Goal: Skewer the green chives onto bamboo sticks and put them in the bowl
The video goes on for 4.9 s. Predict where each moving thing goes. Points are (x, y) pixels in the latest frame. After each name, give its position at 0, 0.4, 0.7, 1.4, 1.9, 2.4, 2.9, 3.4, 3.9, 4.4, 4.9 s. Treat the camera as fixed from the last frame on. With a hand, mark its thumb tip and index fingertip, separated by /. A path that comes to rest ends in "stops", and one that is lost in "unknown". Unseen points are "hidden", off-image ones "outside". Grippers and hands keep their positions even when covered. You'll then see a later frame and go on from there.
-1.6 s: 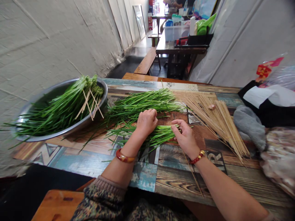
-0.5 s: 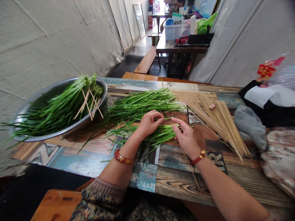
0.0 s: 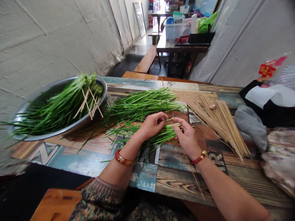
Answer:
left hand: (163, 123)/(168, 121) (168, 122)/(169, 124) (168, 121)/(168, 124) (169, 122)/(169, 124) (169, 123)/(169, 124) (169, 123)/(168, 125) (167, 122)/(167, 124) (168, 124)/(169, 127) (169, 125)/(171, 125) (166, 121)/(167, 124) (158, 120)/(159, 120)
right hand: (174, 125)/(172, 120) (173, 126)/(171, 121) (173, 126)/(171, 124) (173, 127)/(170, 124) (172, 127)/(170, 124) (173, 127)/(174, 118) (173, 127)/(172, 121) (173, 127)/(173, 123) (174, 126)/(173, 122) (172, 127)/(171, 126) (172, 128)/(171, 127)

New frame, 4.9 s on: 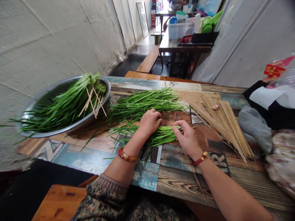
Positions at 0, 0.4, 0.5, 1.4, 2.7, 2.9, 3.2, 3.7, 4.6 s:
single green chive stalk: (163, 117) (161, 114) (163, 114) (170, 120) stops
left hand: (161, 119)/(161, 119) (159, 116)/(160, 118) (160, 116)/(162, 115) (170, 121)/(171, 123) stops
right hand: (174, 128)/(174, 127) (174, 128)/(174, 127) (174, 127)/(174, 126) (176, 126)/(173, 122) (175, 127)/(173, 124) (175, 127)/(172, 123) (175, 126)/(172, 124) (175, 126)/(172, 124) (176, 126)/(176, 120)

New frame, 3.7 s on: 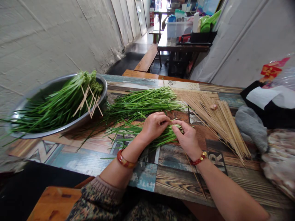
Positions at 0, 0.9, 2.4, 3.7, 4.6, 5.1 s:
single green chive stalk: hidden hidden (164, 112) (156, 107) (167, 117) (164, 123)
left hand: (169, 122)/(171, 124) (169, 122)/(171, 124) (161, 115)/(164, 114) (154, 108)/(155, 108) (164, 118)/(165, 119) (160, 123)/(160, 123)

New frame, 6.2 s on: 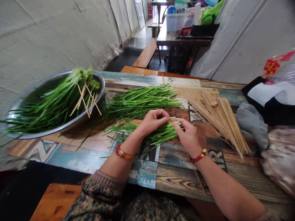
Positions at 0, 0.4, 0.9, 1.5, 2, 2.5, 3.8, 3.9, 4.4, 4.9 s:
right hand: (174, 124)/(171, 121) (174, 124)/(171, 122) (174, 124)/(171, 122) (174, 125)/(172, 119) (174, 124)/(173, 116) stops

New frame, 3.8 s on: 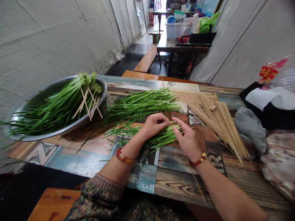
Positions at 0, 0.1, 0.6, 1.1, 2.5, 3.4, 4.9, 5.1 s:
bamboo skewer threaded with green chives: (165, 136) (165, 136) (164, 136) (164, 135) (164, 136) (156, 127) (158, 129) (159, 130)
left hand: (170, 123)/(170, 125) (170, 123)/(170, 125) (170, 123)/(170, 125) (171, 123)/(170, 126) (171, 125)/(172, 128) (162, 115)/(160, 120) (166, 119)/(163, 125) (167, 119)/(163, 125)
right hand: (173, 127)/(172, 118) (174, 128)/(172, 118) (173, 127)/(172, 119) (173, 128)/(172, 119) (174, 127)/(173, 124) (174, 126)/(171, 127) (175, 126)/(172, 130) (175, 127)/(172, 131)

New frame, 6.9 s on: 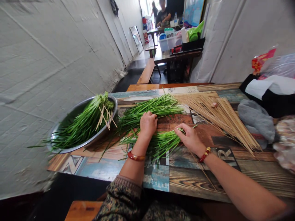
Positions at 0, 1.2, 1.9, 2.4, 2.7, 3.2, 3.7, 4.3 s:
left hand: (157, 119)/(157, 118) (168, 121)/(169, 121) (174, 122)/(174, 124) stops
right hand: (176, 129)/(175, 131) (178, 129)/(175, 127) (178, 128)/(174, 124) stops

